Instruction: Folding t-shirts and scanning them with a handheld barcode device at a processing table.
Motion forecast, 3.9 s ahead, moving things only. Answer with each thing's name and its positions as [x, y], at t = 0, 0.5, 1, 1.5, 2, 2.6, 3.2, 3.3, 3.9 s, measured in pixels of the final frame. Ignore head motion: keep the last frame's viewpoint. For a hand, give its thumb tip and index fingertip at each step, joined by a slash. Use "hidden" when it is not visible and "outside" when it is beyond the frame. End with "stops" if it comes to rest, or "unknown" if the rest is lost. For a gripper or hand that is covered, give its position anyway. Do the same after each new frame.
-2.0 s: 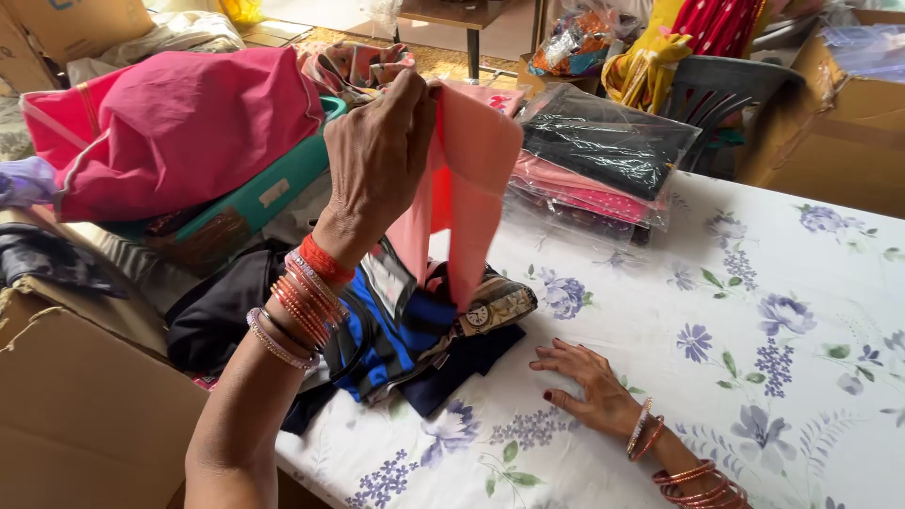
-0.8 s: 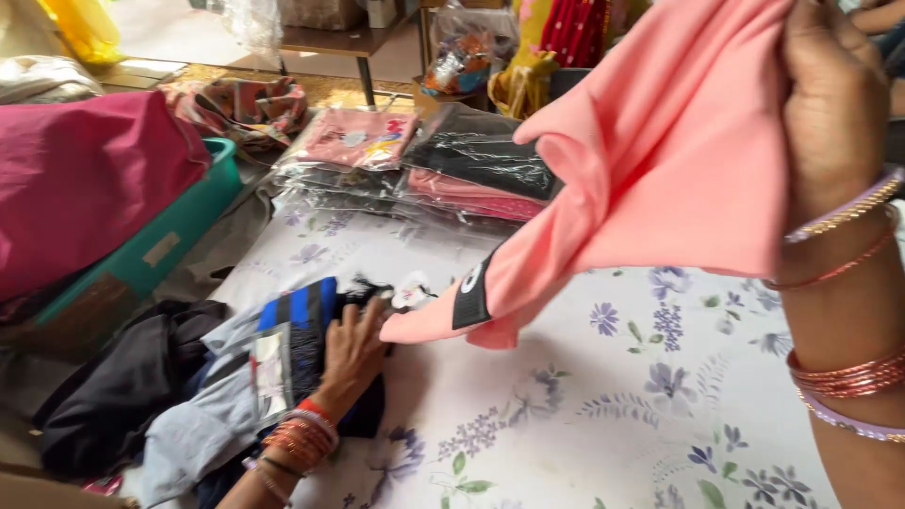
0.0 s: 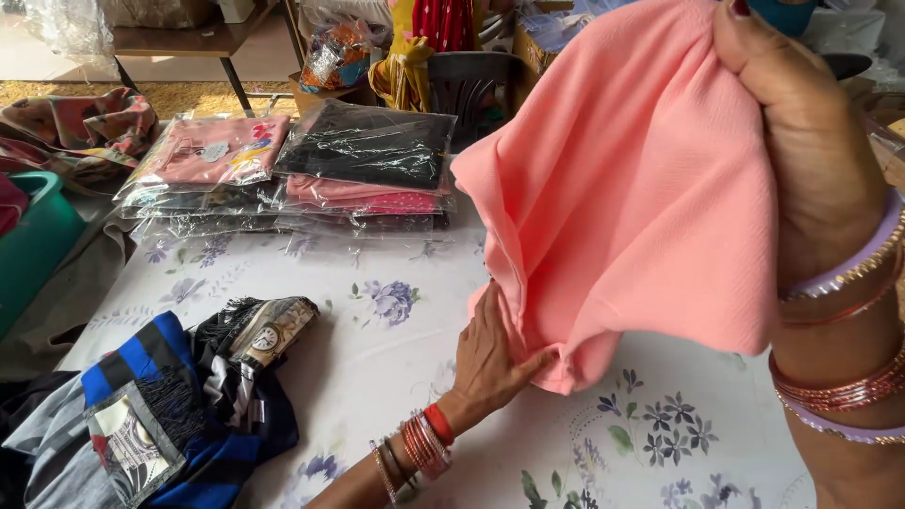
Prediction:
pink Gucci t-shirt: [622, 198] [599, 320] [542, 304] [553, 320] [545, 385] [524, 367] [537, 339] [538, 340] [530, 346]
left hand: [542, 351]/[495, 284] [381, 247]/[387, 232] [497, 409]/[506, 350] [403, 420]/[419, 407] [390, 398]/[379, 383] [378, 288]/[374, 276] [389, 254]/[400, 225] [395, 261]/[406, 228] [393, 361]/[383, 320]
right hand: [747, 9]/[688, 6] [893, 207]/[844, 206] [689, 315]/[705, 300] [713, 343]/[715, 308] [731, 382]/[722, 360] [578, 274]/[586, 265] [638, 242]/[652, 221] [636, 241]/[646, 216] [647, 320]/[661, 284]

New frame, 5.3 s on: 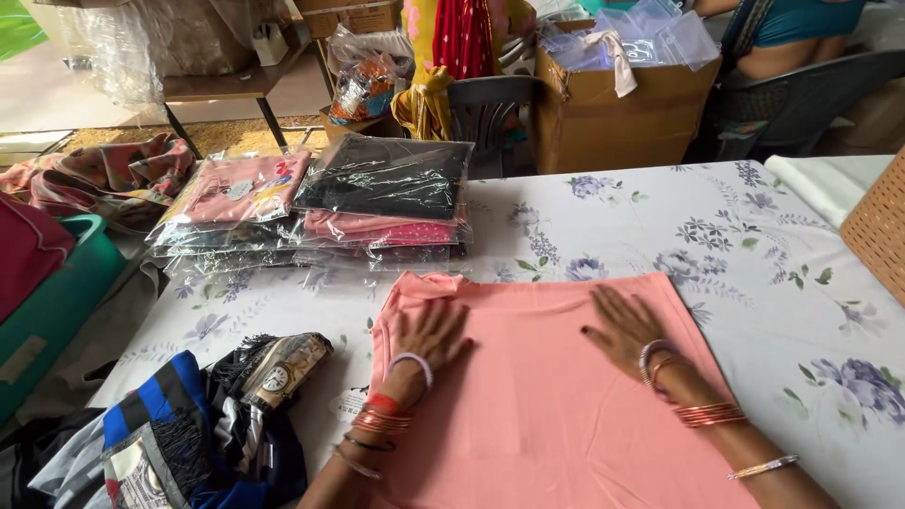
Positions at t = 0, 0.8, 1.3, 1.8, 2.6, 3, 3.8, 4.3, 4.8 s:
pink Gucci t-shirt: [544, 389] [544, 389] [544, 389] [544, 389] [553, 391] [555, 375] [563, 365] [555, 361] [555, 361]
left hand: [467, 344]/[460, 307] [509, 335]/[508, 302] [434, 328]/[430, 298] [415, 438]/[419, 382] outside [385, 434]/[388, 418] [413, 365]/[405, 350] [461, 463]/[462, 401] [421, 427]/[425, 380]
right hand: [584, 332]/[595, 291] [555, 336]/[558, 298] [635, 312]/[660, 280] [687, 424]/[692, 369] outside/[754, 508] [772, 464]/[756, 443] [726, 388]/[732, 370] [596, 470]/[588, 395] [701, 412]/[707, 360]

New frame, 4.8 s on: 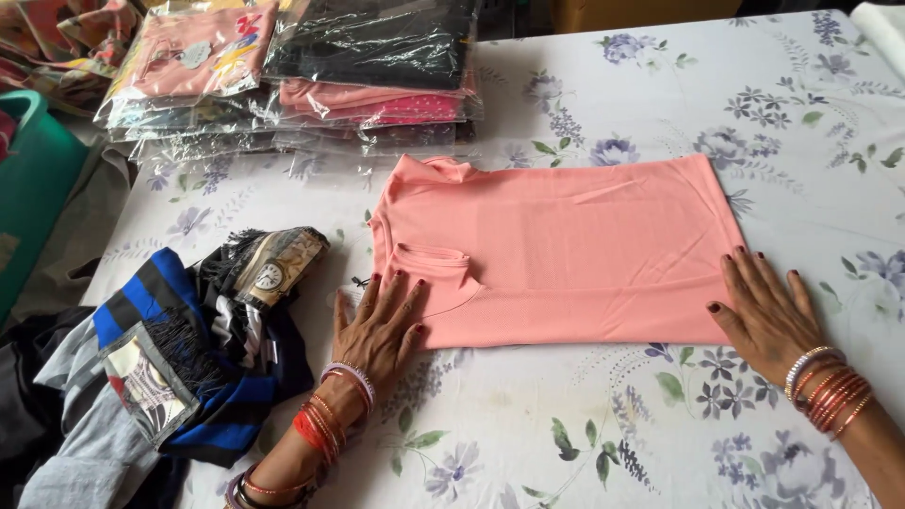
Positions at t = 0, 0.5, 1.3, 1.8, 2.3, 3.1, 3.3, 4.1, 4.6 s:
pink Gucci t-shirt: [566, 254] [566, 254] [556, 261] [571, 263] [569, 265] [563, 269] [555, 274] [548, 269] [557, 274]
left hand: [423, 327]/[426, 281] [468, 332]/[464, 275] [429, 194]/[410, 154] [434, 195]/[424, 178] [430, 213]/[422, 191] [399, 230]/[417, 216] [396, 230]/[401, 232] [394, 200]/[376, 180] [421, 210]/[420, 187]
right hand: [717, 311]/[732, 258] [661, 312]/[667, 257] [668, 208]/[666, 173] [663, 184]/[659, 166] [669, 210]/[677, 201] [679, 222]/[693, 213] [681, 225]/[695, 220] [687, 240]/[683, 228] [673, 228]/[668, 208]

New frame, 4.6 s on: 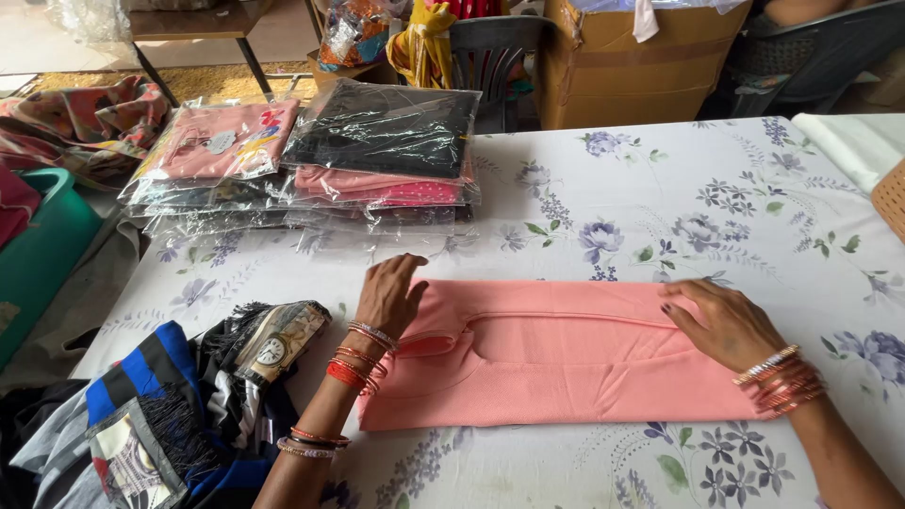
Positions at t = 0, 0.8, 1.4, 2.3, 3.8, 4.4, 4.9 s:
pink Gucci t-shirt: [559, 353] [559, 353] [544, 358] [546, 357] [453, 346] [444, 355] [454, 347]
left hand: [420, 284]/[419, 262] [492, 337]/[481, 284] [532, 326]/[527, 288] [514, 309]/[507, 292] [377, 295]/[359, 262] [356, 342]/[354, 312] [524, 438]/[522, 387]
right hand: [669, 308]/[664, 288] [676, 304]/[678, 271] [709, 316]/[743, 325] [709, 298]/[706, 274] [454, 268]/[449, 249] [389, 322]/[390, 289] [541, 283]/[547, 254]

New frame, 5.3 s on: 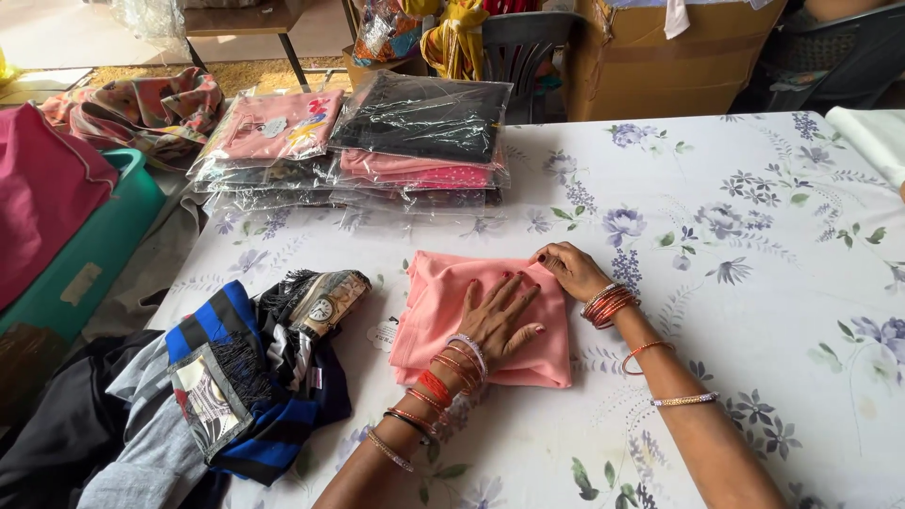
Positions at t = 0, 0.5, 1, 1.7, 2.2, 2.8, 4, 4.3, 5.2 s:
pink Gucci t-shirt: [485, 318] [492, 319] [486, 315] [487, 308] [485, 315] [487, 316] [528, 387] stops
left hand: [535, 331]/[529, 287] [436, 265]/[429, 257] [426, 253]/[420, 251] [449, 284]/[447, 271] [429, 371]/[429, 360] [426, 393]/[428, 370] [514, 378]/[503, 325] [503, 366]/[470, 315] [511, 438]/[502, 444]
right hand: [540, 257]/[536, 255] [557, 252]/[565, 251] [562, 248]/[568, 249] [544, 323]/[553, 309] [568, 381]/[574, 369] [580, 390]/[587, 370] [528, 363]/[535, 303] [562, 336]/[585, 287] [581, 363]/[617, 345]

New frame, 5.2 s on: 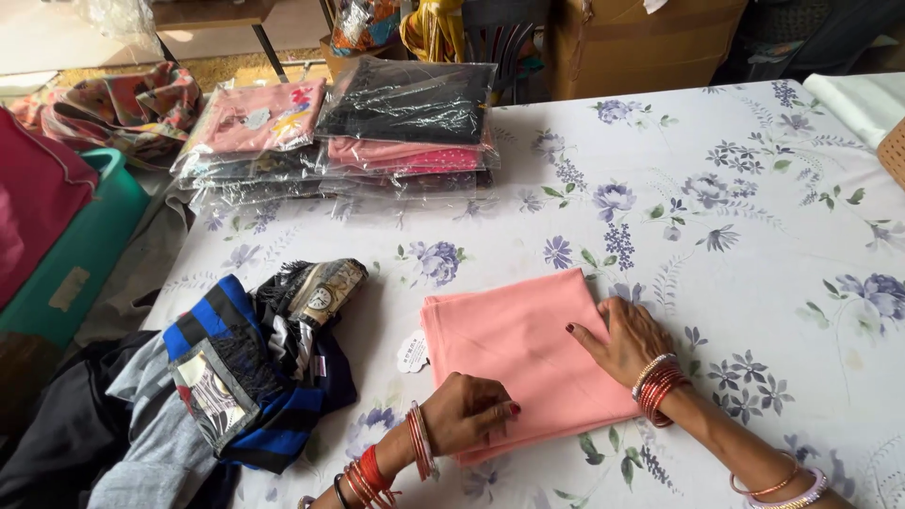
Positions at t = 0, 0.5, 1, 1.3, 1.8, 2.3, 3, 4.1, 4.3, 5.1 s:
pink Gucci t-shirt: [526, 361] [511, 343] [486, 373] [499, 339] [520, 323] [552, 333] [562, 328] [571, 326] [576, 333] [586, 313]
left hand: [510, 408]/[502, 416] [498, 400]/[505, 435] [500, 365]/[514, 381] [508, 356]/[517, 356] [510, 356]/[508, 332] [468, 383]/[458, 342] [460, 319]/[450, 303] [519, 257]/[496, 257] [524, 263]/[507, 248] [602, 377]/[613, 315]
right hand: [573, 332]/[607, 312] [542, 282]/[557, 271] [530, 441]/[521, 414] [586, 383]/[560, 363] [630, 325]/[586, 289] [659, 322]/[600, 312] [571, 421]/[545, 357] [671, 371]/[690, 372] [688, 389]/[702, 364] outside

